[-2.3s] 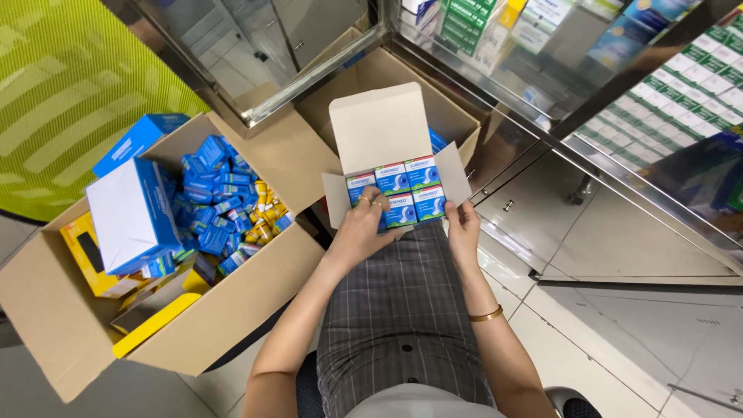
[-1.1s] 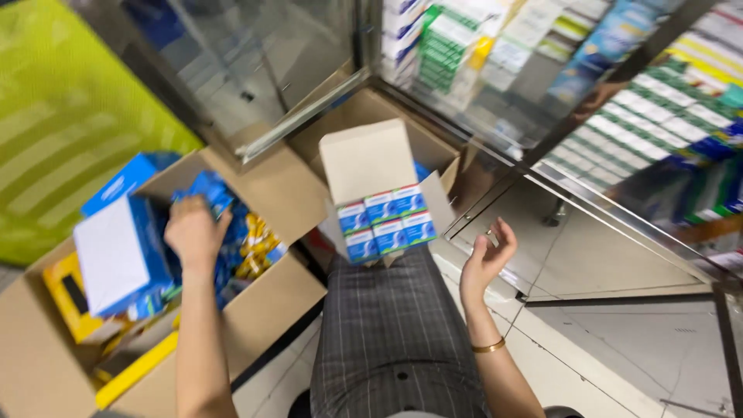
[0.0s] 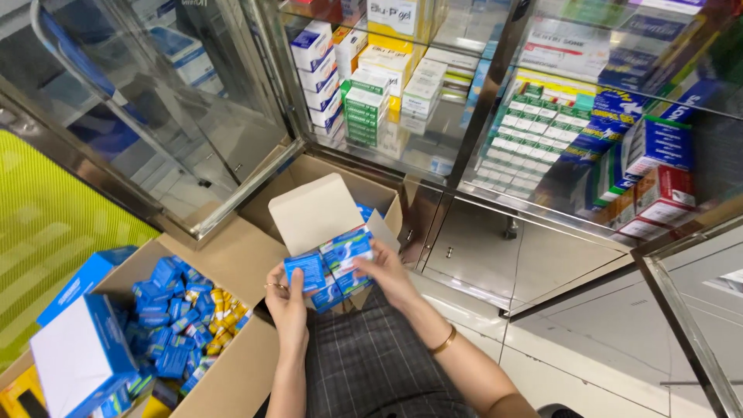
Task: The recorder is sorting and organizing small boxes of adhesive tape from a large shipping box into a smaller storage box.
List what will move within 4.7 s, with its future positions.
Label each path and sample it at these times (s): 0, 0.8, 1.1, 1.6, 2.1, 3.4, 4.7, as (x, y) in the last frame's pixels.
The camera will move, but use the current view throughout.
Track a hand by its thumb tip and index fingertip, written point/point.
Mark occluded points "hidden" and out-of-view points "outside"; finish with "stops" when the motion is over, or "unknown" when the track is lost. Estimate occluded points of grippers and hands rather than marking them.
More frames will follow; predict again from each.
small blue tape box: (304, 273) (319, 320) (321, 316) (319, 317) (318, 315) (334, 254) hidden
small blue tape box: (347, 250) (346, 254) (340, 251) (327, 251) (314, 261) (308, 256) (308, 256)
left hand: (298, 270)/(292, 261) (318, 287)/(301, 293) (310, 289)/(304, 296) (310, 291)/(305, 300) (305, 292)/(303, 301) (316, 277)/(287, 266) (299, 283)/(287, 277)
right hand: (353, 261)/(350, 248) (342, 247)/(337, 238) (348, 271)/(334, 239) (335, 268)/(314, 235) (326, 275)/(302, 253) (331, 276)/(327, 236) (332, 297)/(313, 272)

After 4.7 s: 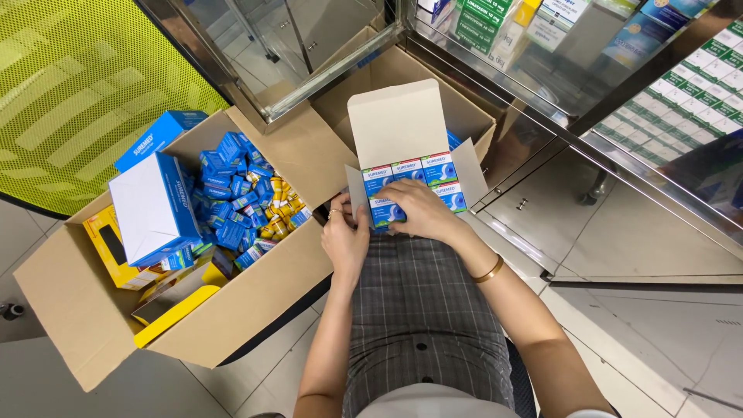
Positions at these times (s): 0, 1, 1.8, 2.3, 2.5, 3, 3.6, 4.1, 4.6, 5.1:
left hand: (361, 208)/(349, 197) (388, 216)/(384, 197) (354, 132)/(330, 117) (406, 213)/(406, 196) (407, 216)/(405, 196) (409, 215)/(405, 199) (408, 219)/(409, 202) (394, 222)/(390, 197) (395, 235)/(396, 220) (418, 221)/(412, 219)
right hand: (392, 232)/(378, 200) (477, 181)/(476, 179) (448, 190)/(450, 192) (445, 200)/(446, 198) (429, 217)/(427, 222) (428, 224)/(425, 227) (426, 224)/(425, 227) (427, 224)/(425, 227) (443, 209)/(445, 216) (443, 203)/(442, 209)

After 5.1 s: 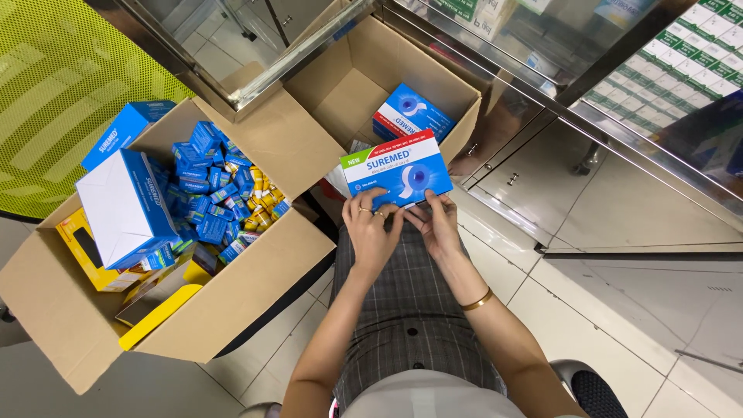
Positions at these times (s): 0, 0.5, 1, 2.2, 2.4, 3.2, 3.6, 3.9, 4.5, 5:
left hand: (404, 211)/(397, 209) (402, 210)/(396, 212) (401, 210)/(392, 209) (407, 212)/(403, 209) (408, 210)/(403, 209) (403, 208)/(393, 209) (403, 209)/(396, 208) (404, 207)/(396, 211) (401, 201)/(391, 204) (398, 202)/(389, 195)
right hand: (430, 189)/(429, 196) (431, 189)/(427, 189) (429, 189)/(425, 188) (437, 182)/(449, 164) (436, 182)/(443, 164) (412, 200)/(411, 175) (409, 210)/(405, 184) (409, 211)/(407, 184) (408, 208)/(405, 186) (412, 196)/(416, 176)

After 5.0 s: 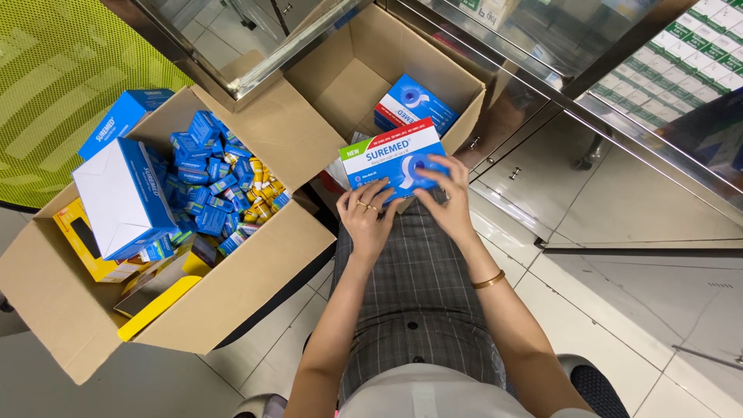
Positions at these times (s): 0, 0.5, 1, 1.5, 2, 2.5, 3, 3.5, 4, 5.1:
blue Suremed carton filled with tape boxes: (395, 163) (413, 164) (393, 76) (416, 108) (414, 98) (422, 106) stops
empty blue and white Suremed carton: (123, 197) (123, 197) (123, 197) (123, 197) (123, 197) (123, 197) (131, 199) (257, 181) (408, 213) (414, 227)
left hand: (400, 199)/(390, 191) (379, 219)/(363, 210) (378, 89)/(357, 91) (402, 108)/(405, 119) (402, 113)/(384, 95) (171, 196)/(99, 208) (187, 221)/(127, 211) (267, 243)/(238, 233) (335, 225)/(325, 196) (397, 247)/(355, 192)
right hand: (414, 192)/(418, 172) (450, 180)/(453, 164) (445, 175)/(459, 146) (409, 196)/(416, 164) (415, 196)/(421, 165) (412, 205)/(412, 182) (399, 217)/(396, 194) (373, 235)/(372, 203) (454, 198)/(442, 183) (459, 175)/(443, 189)

